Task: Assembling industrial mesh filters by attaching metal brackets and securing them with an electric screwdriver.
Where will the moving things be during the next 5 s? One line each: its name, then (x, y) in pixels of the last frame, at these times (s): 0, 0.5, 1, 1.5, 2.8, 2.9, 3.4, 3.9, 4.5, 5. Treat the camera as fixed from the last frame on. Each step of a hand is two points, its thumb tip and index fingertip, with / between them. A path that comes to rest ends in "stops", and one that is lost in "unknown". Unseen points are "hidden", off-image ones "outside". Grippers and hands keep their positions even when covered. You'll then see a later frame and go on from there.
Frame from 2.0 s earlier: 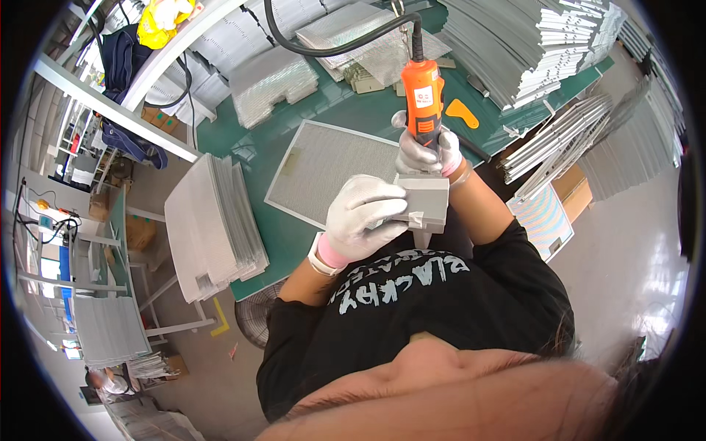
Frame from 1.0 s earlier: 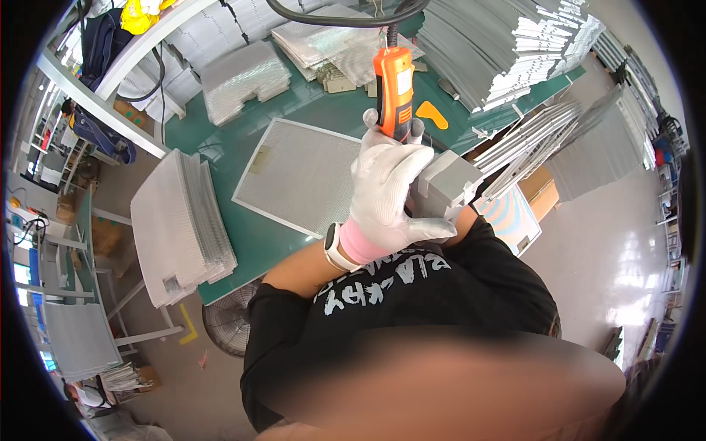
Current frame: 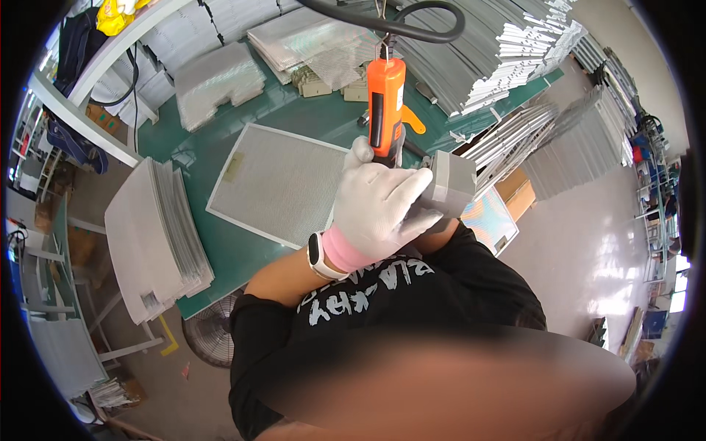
orange electric screwdriver with grey screw feeder: (385, 126) (387, 105) (376, 108) (377, 103) (381, 102) (381, 101) (377, 100) (379, 97) (385, 103) (387, 103)
left hand: (428, 215)/(426, 177) (381, 211)/(387, 189) (353, 205)/(359, 198) (353, 206)/(352, 198) (336, 197)/(345, 186) (335, 194)/(342, 185) (329, 206)/(336, 204) (341, 208)/(346, 199) (362, 210)/(362, 186) (374, 202)/(382, 181)
right hand: (390, 136)/(345, 136) (411, 111)/(350, 108) (399, 115)/(342, 110) (401, 114)/(343, 109) (401, 111)/(353, 104) (401, 111)/(354, 104) (395, 110)/(353, 102) (400, 109)/(349, 102) (416, 108)/(349, 119) (419, 107)/(353, 119)

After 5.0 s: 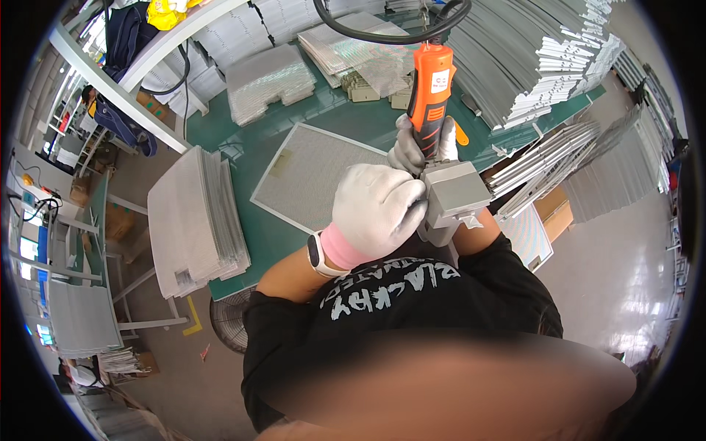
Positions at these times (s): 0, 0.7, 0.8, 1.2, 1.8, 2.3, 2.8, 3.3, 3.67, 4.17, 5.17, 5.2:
orange electric screwdriver with grey screw feeder: (430, 112) (429, 113) (429, 113) (428, 112) (428, 84) (417, 62) (419, 111) (420, 113) (416, 113) (413, 117) stops
left hand: (412, 206)/(421, 185) (399, 192)/(410, 181) (403, 203)/(415, 192) (408, 204)/(417, 194) (432, 154)/(444, 141) (498, 129)/(540, 130) (426, 237)/(436, 187) (421, 242)/(422, 194) (429, 239)/(432, 174) (430, 237)/(421, 201) (428, 238)/(431, 179) (426, 236)/(435, 178)
right hand: (461, 118)/(398, 125) (459, 119)/(397, 127) (459, 119)/(396, 127) (459, 119)/(396, 128) (439, 120)/(393, 119) (443, 159)/(396, 146) (442, 125)/(381, 124) (446, 128)/(382, 130) (445, 123)/(385, 119) (442, 135)/(380, 133) stops

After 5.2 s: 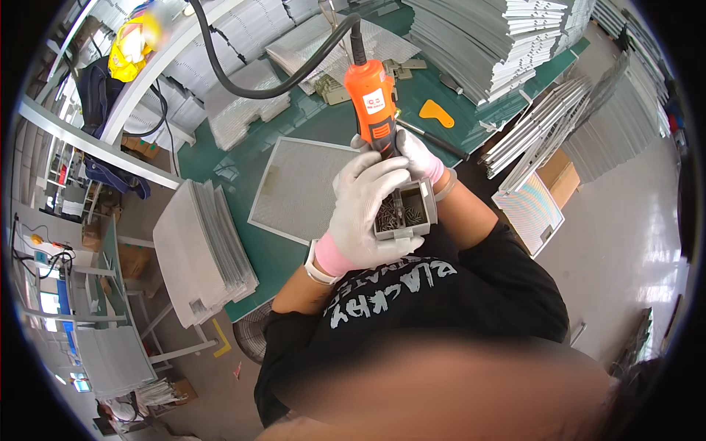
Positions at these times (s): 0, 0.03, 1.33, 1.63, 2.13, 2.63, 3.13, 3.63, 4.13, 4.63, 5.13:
orange electric screwdriver with grey screw feeder: (376, 121) (376, 122) (380, 119) (374, 126) (355, 105) (347, 82) (345, 83) (339, 83) (344, 93) (336, 83) (335, 75)
left hand: (414, 239)/(403, 180) (413, 236)/(409, 177) (431, 207)/(405, 153) (431, 205)/(405, 156) (419, 205)/(367, 132) (410, 199)/(369, 128) (413, 185)/(373, 128) (411, 183)/(367, 127) (418, 185)/(382, 138) (411, 189)/(362, 131) (408, 192)/(358, 127)
right hand: (405, 130)/(353, 138) (406, 128)/(354, 137) (417, 203)/(406, 169) (411, 206)/(396, 173) (399, 178)/(385, 150) (396, 161)/(387, 155) (398, 152)/(387, 150) (392, 162)/(377, 154) (391, 171)/(390, 168) (387, 162)/(380, 168) (381, 162)/(375, 151)

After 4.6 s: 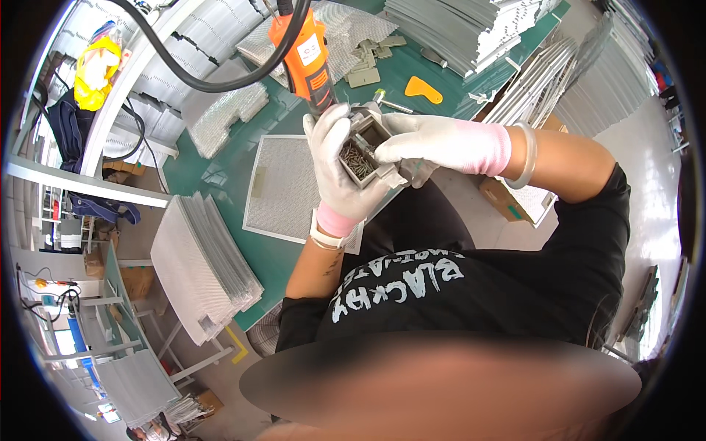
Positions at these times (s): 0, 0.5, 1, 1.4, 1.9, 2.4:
orange electric screwdriver with grey screw feeder: (312, 73) (310, 65) (307, 74) (311, 83) (319, 100) (315, 89)
left hand: (408, 177)/(348, 122) (406, 182)/(343, 119) (406, 183)/(341, 121) (406, 191)/(347, 134) (408, 205)/(349, 151) (406, 191)/(348, 135)
right hand: (379, 153)/(372, 159) (374, 156)/(365, 141) (374, 157)/(360, 134) (372, 172)/(357, 143) (380, 185)/(371, 142) (379, 167)/(366, 130)

